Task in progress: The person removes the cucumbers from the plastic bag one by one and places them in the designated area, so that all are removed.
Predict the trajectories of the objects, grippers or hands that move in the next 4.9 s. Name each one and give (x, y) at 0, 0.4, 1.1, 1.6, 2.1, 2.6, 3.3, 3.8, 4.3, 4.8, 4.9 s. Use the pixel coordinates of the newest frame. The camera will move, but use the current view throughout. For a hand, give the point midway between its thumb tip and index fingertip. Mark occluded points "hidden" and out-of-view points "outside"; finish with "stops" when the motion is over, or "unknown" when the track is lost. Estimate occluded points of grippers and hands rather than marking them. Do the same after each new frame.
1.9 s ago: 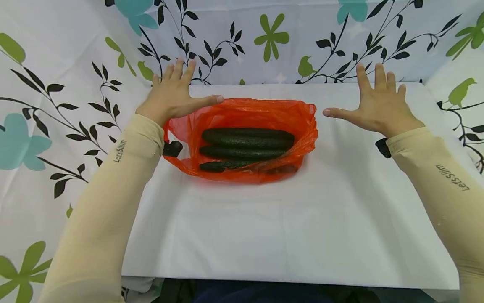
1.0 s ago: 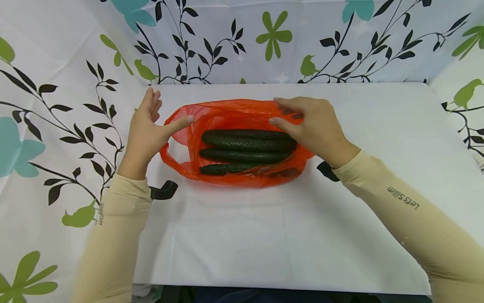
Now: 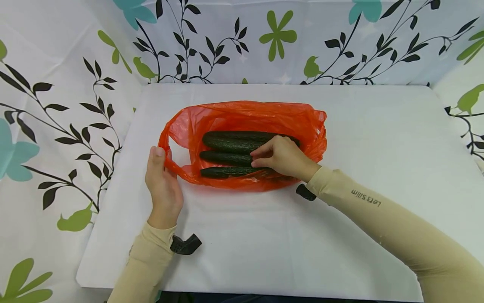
slender dark green cucumber: (243, 172) (243, 172) (245, 175) (245, 174) (248, 167) (247, 156) (376, 51) (422, 28) (394, 84) (378, 116) (378, 119)
left hand: (155, 146) (184, 161) (185, 166) (184, 167) (180, 162) (179, 164) (181, 165) stops
right hand: (247, 160) (248, 168) (250, 176) (250, 173) (255, 168) (255, 161) (330, 86) (385, 68) (387, 93) (379, 119) (378, 122)

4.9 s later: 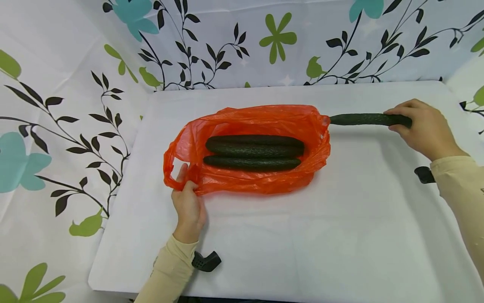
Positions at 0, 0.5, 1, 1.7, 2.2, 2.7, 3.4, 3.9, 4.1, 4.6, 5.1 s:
slender dark green cucumber: (377, 120) (375, 127) (375, 130) (368, 128) (384, 132) stops
right hand: (385, 120) (391, 129) (389, 133) (380, 129) (383, 119) (380, 108) (297, 110) (256, 140) (251, 141) (255, 154) (258, 163)

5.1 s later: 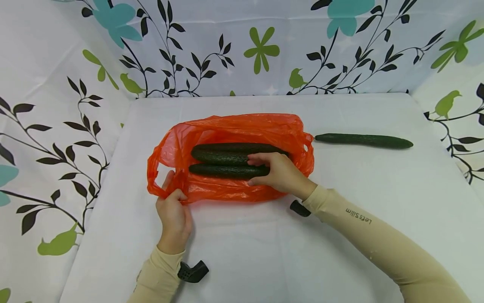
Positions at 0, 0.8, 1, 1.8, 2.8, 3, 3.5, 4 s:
straight dark green cucumber: (238, 172) (238, 173) (238, 174) (240, 177) (233, 173) (231, 166) (274, 100) (364, 69)
right hand: (244, 170) (241, 177) (242, 179) (246, 178) (248, 176) (249, 173) (269, 150) (325, 113)

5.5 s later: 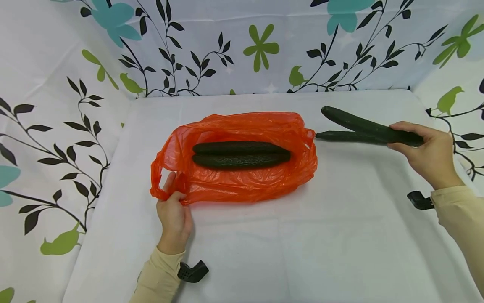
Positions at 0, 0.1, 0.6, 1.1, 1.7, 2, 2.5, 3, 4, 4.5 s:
straight dark green cucumber: (374, 130) (373, 135) (363, 145) stops
right hand: (385, 135) (384, 139) (376, 149) (374, 149) (374, 147) (376, 147) (369, 142) (330, 133) (230, 160) (235, 153)

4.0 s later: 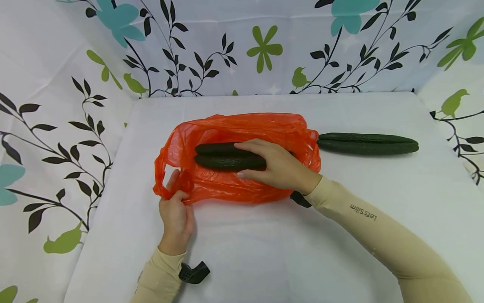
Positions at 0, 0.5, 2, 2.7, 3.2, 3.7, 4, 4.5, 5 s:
curved dark green cucumber: (242, 163) (242, 163) (242, 166) (242, 169) (241, 171) (239, 172) (239, 174) (237, 169) (256, 127)
right hand: (233, 160) (237, 154) (246, 166) (246, 170) (248, 171) (249, 172) (248, 174) (248, 173) (258, 160)

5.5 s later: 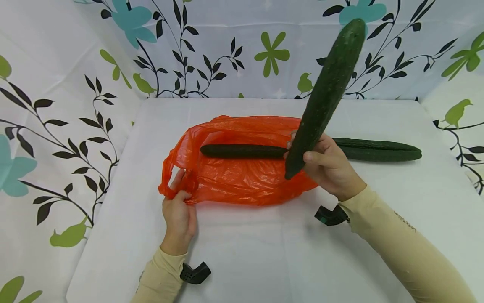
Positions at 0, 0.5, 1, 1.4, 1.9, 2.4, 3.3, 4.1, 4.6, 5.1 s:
curved dark green cucumber: (325, 97) (410, 70) (381, 116) (379, 147) (377, 163) (377, 166) (372, 168) (372, 166) (365, 164) (365, 164)
right hand: (295, 143) (350, 119) (372, 138) (379, 152) (382, 168) (377, 170) (374, 171) (371, 169) (359, 166) (330, 166)

